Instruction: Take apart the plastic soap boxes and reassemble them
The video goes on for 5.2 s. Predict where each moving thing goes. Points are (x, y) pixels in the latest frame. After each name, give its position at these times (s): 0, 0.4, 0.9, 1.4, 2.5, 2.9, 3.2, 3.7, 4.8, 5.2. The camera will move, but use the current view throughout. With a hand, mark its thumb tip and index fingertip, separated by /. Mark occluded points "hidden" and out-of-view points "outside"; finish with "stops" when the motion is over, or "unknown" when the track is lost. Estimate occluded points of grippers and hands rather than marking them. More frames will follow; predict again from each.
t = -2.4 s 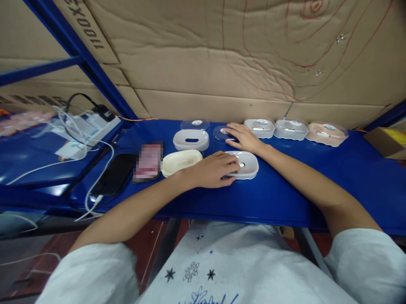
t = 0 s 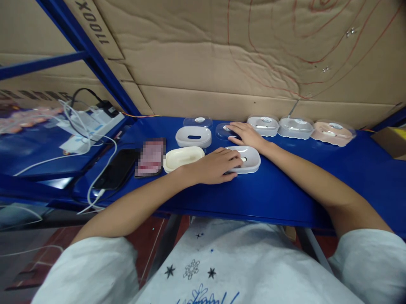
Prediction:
white slotted soap box shell: (244, 159) (242, 157) (243, 158) (245, 162) (255, 154) (265, 141) (257, 142) (247, 142) (233, 138) (233, 138)
cream soap box tray: hidden hidden hidden hidden (249, 171) (252, 167) (238, 169) (228, 163) (225, 161) (225, 161)
left hand: (236, 174)/(240, 170) (236, 172)/(240, 169) (234, 172)/(237, 163) (238, 181)/(249, 156) (239, 181)/(245, 136) (240, 178)/(244, 173) (237, 183)/(239, 176) (232, 176)/(239, 171) (236, 177)/(247, 168) (236, 177)/(246, 168)
right hand: (229, 138)/(225, 127) (231, 137)/(226, 124) (234, 129)/(228, 130) (247, 180)/(240, 151) (256, 158)/(254, 148) (261, 144)/(264, 139) (257, 151)/(256, 147) (260, 153)/(258, 144) (263, 138)/(273, 117) (262, 134)/(268, 121)

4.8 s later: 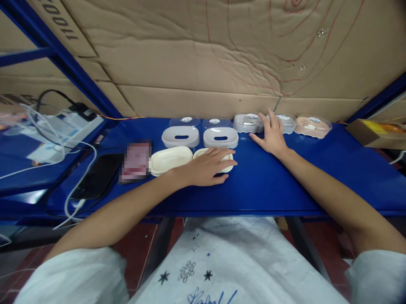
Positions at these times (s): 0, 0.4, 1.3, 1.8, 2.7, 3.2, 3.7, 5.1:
clear soap box lid: (249, 119) (248, 123) (235, 136) (236, 139) (251, 126) (246, 126) stops
white slotted soap box shell: (248, 126) (246, 130) (232, 142) (232, 146) (232, 153) (237, 158) (228, 143) (234, 140)
left hand: (226, 175)/(236, 166) (226, 175)/(235, 166) (235, 164)/(215, 113) (234, 159)/(222, 125) (236, 171)/(231, 133) (238, 179)/(237, 138) (232, 156)/(220, 126) (230, 157)/(224, 127)
right hand: (250, 135)/(258, 115) (248, 132)/(254, 119) (241, 156)/(243, 129) (241, 160)/(240, 134) (248, 134)/(252, 123) (254, 135)/(249, 126) (247, 141)/(239, 130) (253, 138)/(242, 138)

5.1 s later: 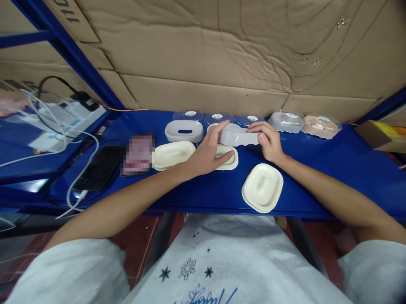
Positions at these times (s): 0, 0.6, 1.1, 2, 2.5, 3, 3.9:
white slotted soap box shell: (240, 136) (258, 121) (256, 132) stops
cream soap box tray: (262, 187) (263, 188) (257, 185) (260, 170) (260, 170) (260, 170) (263, 174)
clear soap box lid: (286, 117) (286, 117) (286, 117) (282, 118) (284, 121) (287, 124) (256, 143)
white slotted soap box shell: (285, 125) (285, 125) (285, 125) (279, 124) (281, 127) (284, 130) (268, 150)
left hand: (235, 153)/(230, 122) (244, 202)/(254, 195) (244, 206)/(244, 189) (238, 177)/(243, 167) (237, 177)/(244, 168) (237, 177)/(244, 168) (245, 177)/(239, 123)
right hand: (261, 135)/(248, 135) (274, 120)/(272, 118) (264, 139)/(265, 131) (275, 126)/(281, 113) (277, 129)/(282, 118) (278, 136)/(289, 118) (252, 171)/(254, 130)

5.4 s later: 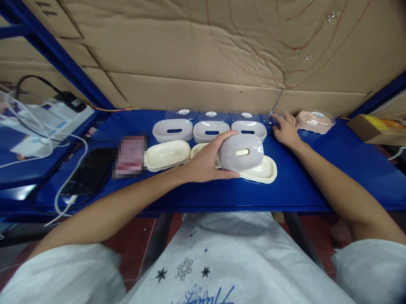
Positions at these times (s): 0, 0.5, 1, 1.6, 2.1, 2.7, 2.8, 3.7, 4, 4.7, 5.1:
cream soap box tray: (260, 171) (260, 171) (260, 171) (260, 171) (260, 171) (260, 171) (260, 171) (260, 171) (253, 167) (254, 166) (254, 160)
white slotted soap box shell: (242, 153) (237, 143) (242, 144) (247, 133) (288, 135) (286, 138) (283, 136) (277, 134) stops
cream soap box tray: hidden hidden (220, 145) (234, 149) (235, 149) (236, 150) (235, 150) (247, 155) (290, 147) (283, 155) (291, 152)
left hand: (241, 181)/(240, 132) (239, 169)/(231, 123) (238, 174)/(233, 125) (235, 165)/(228, 125) (237, 174)/(234, 131) (238, 176)/(234, 132) (238, 177)/(234, 132) (240, 183)/(241, 133) (236, 183)/(249, 172) (234, 181)/(243, 173) (235, 187)/(243, 174)
right hand: (273, 128)/(272, 115) (248, 161)/(239, 128) (250, 172)/(240, 133) (261, 150)/(246, 122) (288, 140)/(285, 121) (285, 144)/(282, 127) (281, 141)/(278, 126) (255, 176)/(245, 133) (291, 162)/(283, 133) (288, 170)/(274, 146) (294, 167)/(284, 146)

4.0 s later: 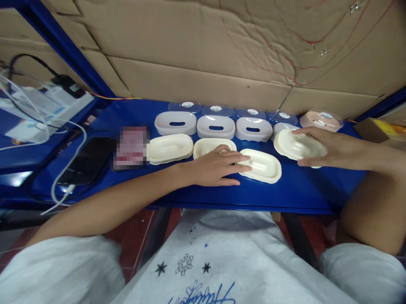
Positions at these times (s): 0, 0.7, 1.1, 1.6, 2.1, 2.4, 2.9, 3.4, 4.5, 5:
cream soap box tray: (259, 165) (259, 165) (259, 159) (258, 154) (259, 154) (255, 151) stops
cream soap box tray: (299, 147) (291, 155) (298, 153) (298, 155) (296, 158) stops
clear soap box lid: (324, 117) (324, 117) (324, 117) (324, 117) (320, 118) (319, 119) (322, 122) (306, 123) (277, 159) (308, 118)
pink soap box body: (320, 123) (320, 123) (320, 123) (320, 123) (315, 123) (313, 122) (316, 127) (284, 122) (253, 172) (253, 178)
left hand: (239, 181)/(253, 170) (237, 179)/(246, 171) (237, 185)/(247, 172) (238, 182)/(248, 167) (238, 183)/(248, 165) (238, 182)/(248, 165) (237, 182)/(248, 166) (250, 191)/(255, 129) (246, 197)/(262, 143) (241, 201)/(261, 171)
right hand: (297, 163)/(290, 133) (292, 171)/(280, 146) (299, 168)/(289, 146) (296, 168)/(286, 147) (306, 123)/(313, 109) (309, 124)/(324, 113) (308, 131)/(322, 118) (280, 152)/(304, 105) (274, 183)/(263, 144) (296, 130)/(303, 108)

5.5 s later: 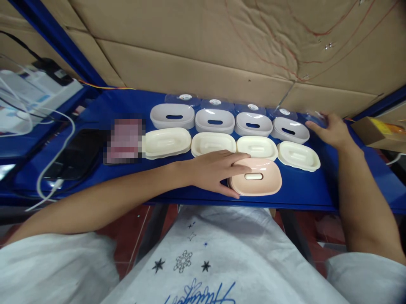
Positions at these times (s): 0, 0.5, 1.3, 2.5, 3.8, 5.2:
pink soap box body: (255, 177) (254, 177) (254, 178) (254, 178) (258, 164) (257, 163)
left hand: (238, 197)/(251, 173) (238, 199)/(251, 174) (239, 199)/(253, 176) (239, 198)/(252, 174) (246, 187)/(262, 149) (248, 188)/(258, 140)

